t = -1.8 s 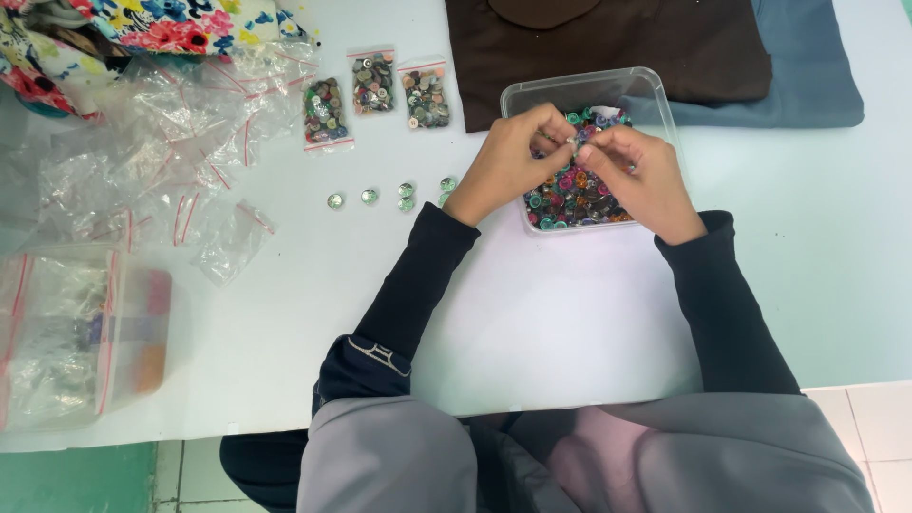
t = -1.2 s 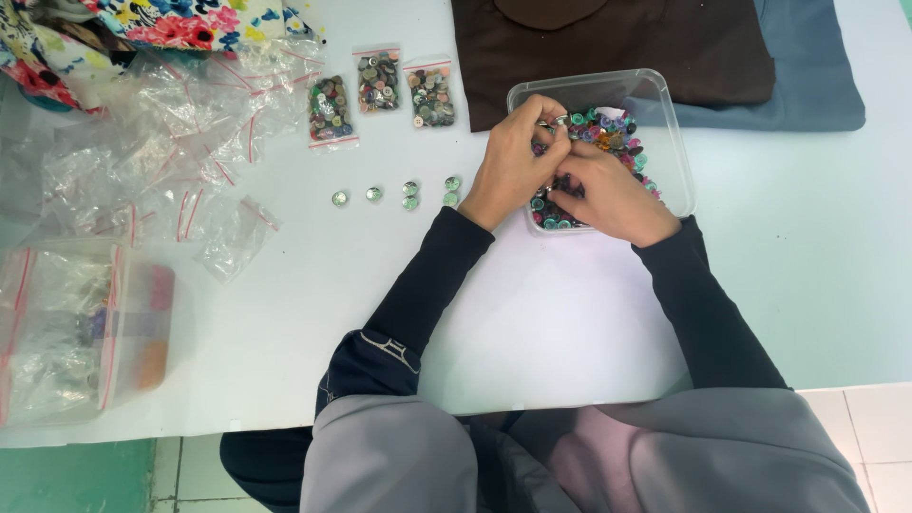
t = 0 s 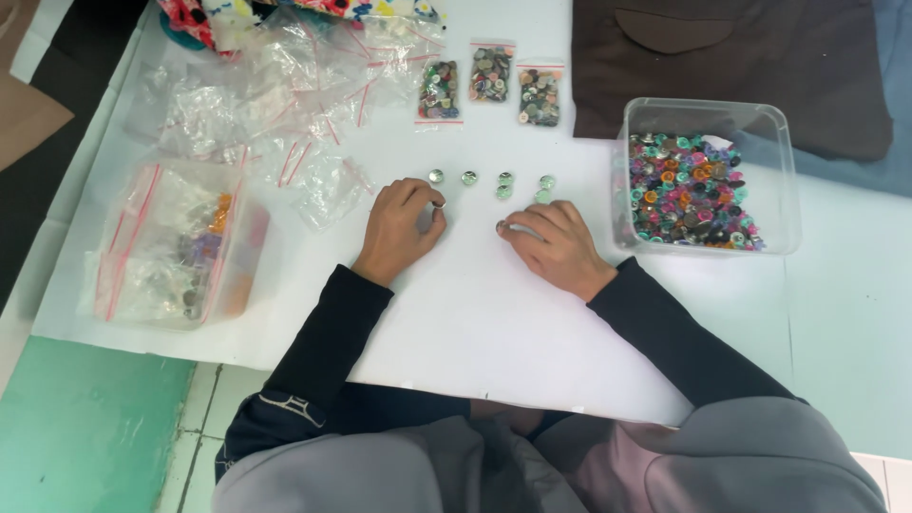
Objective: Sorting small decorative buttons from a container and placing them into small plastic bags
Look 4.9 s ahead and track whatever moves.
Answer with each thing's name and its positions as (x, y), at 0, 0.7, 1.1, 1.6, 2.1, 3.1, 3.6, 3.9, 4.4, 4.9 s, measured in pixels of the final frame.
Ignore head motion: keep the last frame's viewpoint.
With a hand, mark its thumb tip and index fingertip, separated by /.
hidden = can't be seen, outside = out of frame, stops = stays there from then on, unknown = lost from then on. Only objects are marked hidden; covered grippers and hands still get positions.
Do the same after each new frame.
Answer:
shiny pale green button: (502, 225) (468, 193) stops
left hand: (436, 208)/(441, 203) (436, 201)/(439, 195) (436, 205)/(437, 193) (495, 227)/(494, 206) (675, 233)/(664, 193) (683, 175)/(688, 165) (688, 178)/(695, 159) (688, 172)/(696, 159) (690, 168)/(710, 153) (695, 158)/(690, 152)
right hand: (508, 232)/(503, 231) (471, 200)/(472, 198) (471, 201)/(471, 197) (527, 232)/(521, 226) (675, 235)/(691, 169) (708, 183)/(705, 155) (714, 175)/(705, 156) (705, 171)/(697, 177) (710, 177)/(705, 189) (698, 175)/(707, 158)

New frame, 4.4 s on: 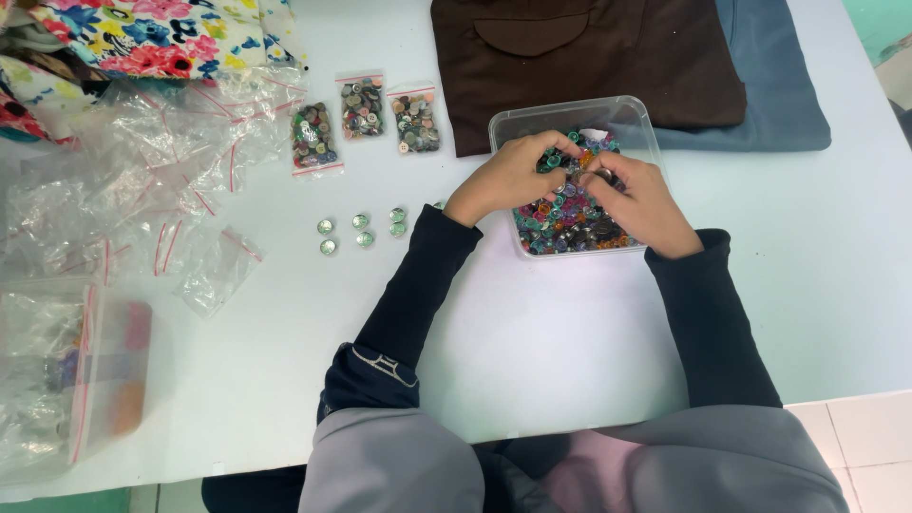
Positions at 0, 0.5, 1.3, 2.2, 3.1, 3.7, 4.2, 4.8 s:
left hand: (563, 175)/(580, 155) (569, 162)/(568, 153) (565, 227)/(562, 159) (548, 154)/(565, 134) (545, 187)/(552, 178) (561, 208)/(563, 174) (558, 198)/(552, 188) (559, 198)/(558, 185)
right hand: (586, 178)/(585, 191) (574, 180)/(577, 161) (572, 209)/(566, 169) (608, 159)/(590, 150) (581, 203)/(569, 177) (585, 194)/(569, 158) (577, 198)/(575, 185) (584, 198)/(568, 165)

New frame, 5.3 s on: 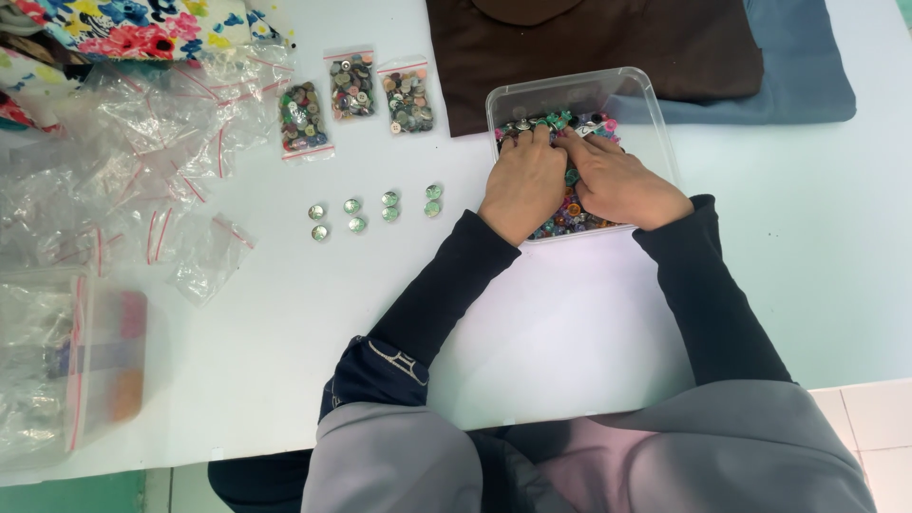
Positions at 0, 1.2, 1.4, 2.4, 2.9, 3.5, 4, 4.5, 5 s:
left hand: (550, 168)/(550, 162) (540, 171)/(543, 171) (556, 174)/(551, 169) (560, 133)/(556, 127) (552, 127)/(565, 120) (547, 147)/(553, 139) (533, 150)/(541, 148) (548, 138)/(555, 121) (554, 140)/(565, 112)
right hand: (581, 180)/(565, 139) (575, 177)/(579, 172) (580, 153)/(575, 151) (603, 127)/(582, 109) (580, 178)/(567, 148) (600, 131)/(585, 108) (557, 168)/(544, 149) (585, 137)/(584, 116) (596, 121)/(582, 127)

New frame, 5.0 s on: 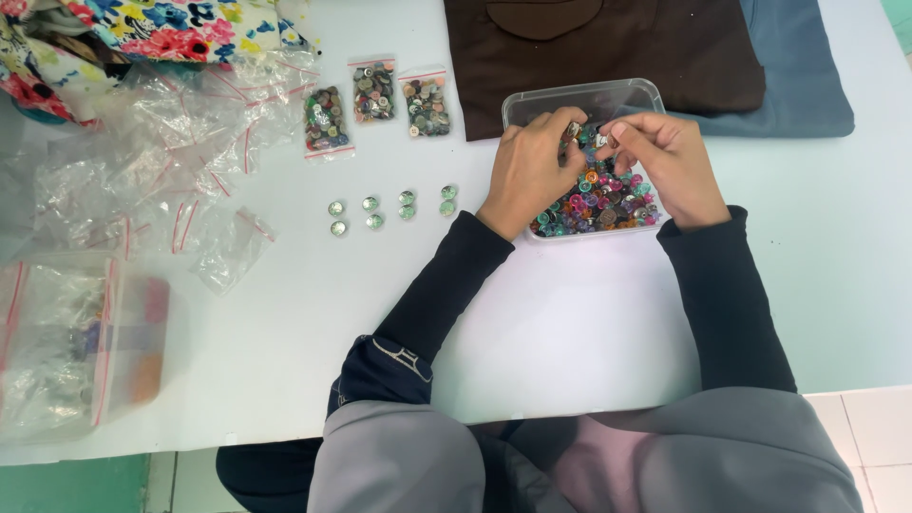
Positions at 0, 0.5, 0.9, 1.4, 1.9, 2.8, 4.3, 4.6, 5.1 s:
small clear zip bag: (232, 249) (232, 249) (232, 249) (232, 249) (232, 249) (232, 249) (232, 249) (319, 262) (333, 245)
shiny pale green button: (574, 130) (456, 143) (300, 221) hidden hidden hidden (303, 227) stops
shiny pale green button: (616, 131) (648, 118) hidden hidden hidden (303, 241) (281, 251) (281, 251) hidden
left hand: (571, 146)/(583, 119) (466, 147)/(473, 137) (304, 230)/(305, 217) (316, 241)/(308, 240) (326, 240)/(321, 238) (321, 243)/(314, 235) (217, 286)/(209, 284) (283, 286)/(275, 285) (286, 252)/(301, 229)
right hand: (614, 127)/(600, 134) (641, 121)/(643, 105) (432, 306)/(426, 303) (320, 235)/(324, 234) (310, 215)/(311, 218) (313, 234)/(296, 228) (274, 256)/(248, 219) (308, 250)/(302, 249) (320, 248)/(303, 252)

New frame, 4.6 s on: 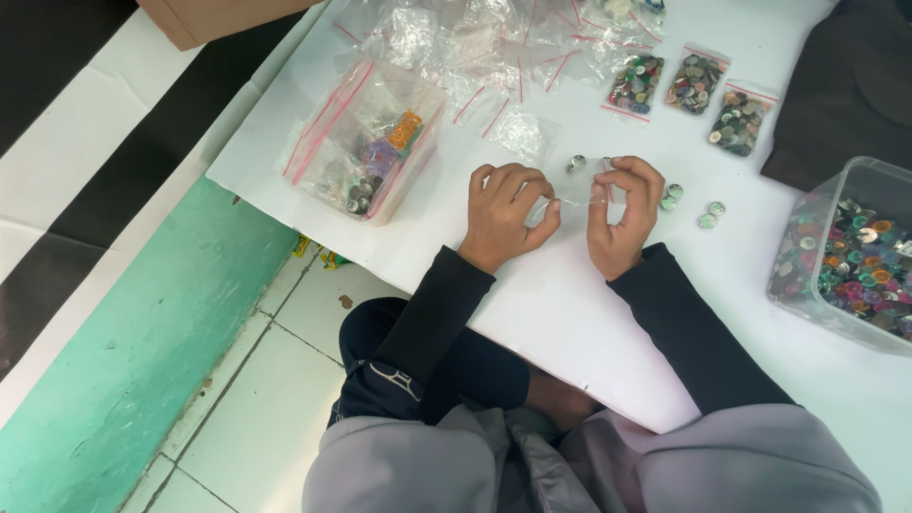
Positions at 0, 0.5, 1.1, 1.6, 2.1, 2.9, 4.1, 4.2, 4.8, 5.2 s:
small clear zip bag: (573, 200) (595, 190) (593, 191) (579, 195) (573, 197) (569, 199) (557, 183) (565, 186) (554, 172) (578, 163)
shiny pale green button: (605, 165) (605, 165) (605, 165) (605, 165) (605, 165) (605, 165) (605, 165) (605, 165) (605, 165) (635, 157)
shiny pale green button: (577, 162) (577, 162) (577, 162) (577, 162) (577, 162) (577, 162) (617, 152) (593, 171) (553, 198) (579, 188)
left hand: (558, 201)/(549, 196) (572, 175)/(585, 163) (581, 181)/(594, 191) (577, 177)/(582, 175) (582, 187)/(575, 177) (580, 173)/(604, 176) (565, 149)/(591, 154) (576, 161)/(598, 162) (551, 132)/(582, 146) (573, 117)/(609, 136)
right hand: (600, 184)/(599, 180) (611, 188)/(599, 183) (623, 185)/(646, 161) (602, 182)/(605, 159) (598, 186)/(594, 181) (601, 187)/(589, 189) (628, 152)/(615, 144) (610, 163)/(604, 147) (647, 147)/(638, 125) (603, 193)/(597, 190)

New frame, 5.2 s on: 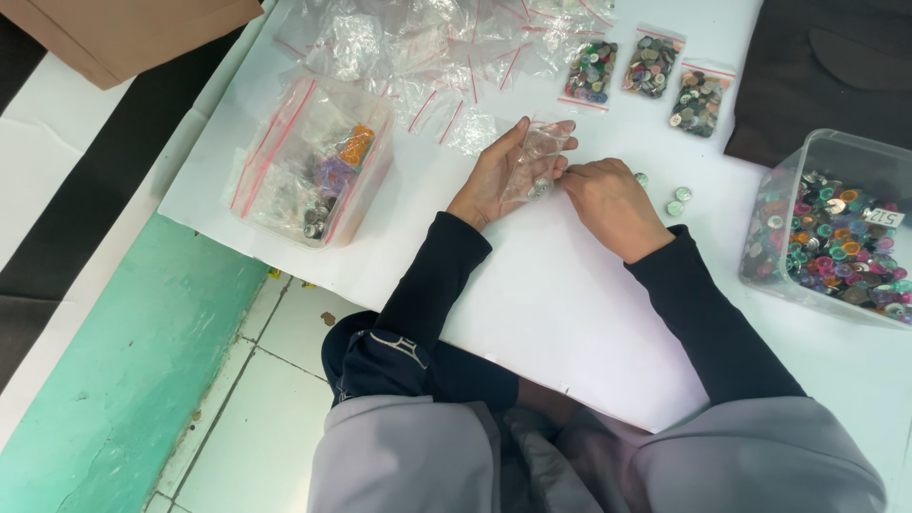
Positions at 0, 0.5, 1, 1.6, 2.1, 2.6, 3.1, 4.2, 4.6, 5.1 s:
small clear zip bag: (534, 164) (581, 174) (569, 158) (561, 151) (586, 179) (569, 154) (587, 175) (589, 173) (589, 176) (572, 161)
shiny pale green button: (597, 149) (642, 135) hidden hidden hidden hidden hidden hidden hidden hidden
shiny pale green button: hidden hidden (607, 167) (628, 151) (614, 143) hidden hidden hidden hidden hidden
shiny pale green button: (599, 185) (599, 185) (599, 185) (612, 199) (627, 215) (641, 169) (656, 119) hidden hidden hidden
shiny pale green button: (642, 179) (642, 179) (642, 179) (642, 179) (642, 179) (642, 179) (642, 179) (658, 132) hidden hidden
left hand: (525, 116)/(566, 130) (585, 138)/(625, 152) (566, 111)/(608, 124) (548, 106)/(591, 119) (598, 140)/(629, 156) (558, 109)/(597, 119) (594, 133)/(625, 149) (593, 135)/(627, 155) (594, 136)/(630, 157) (565, 116)/(605, 132)
right hand: (568, 189)/(562, 186) (650, 141)/(644, 124) (641, 132)/(639, 111) (616, 166)/(609, 146) (621, 151)/(608, 137) (611, 179)/(603, 161) (658, 105)/(680, 88) (658, 135)/(663, 129) (650, 142)/(646, 135) (637, 190)/(632, 188)

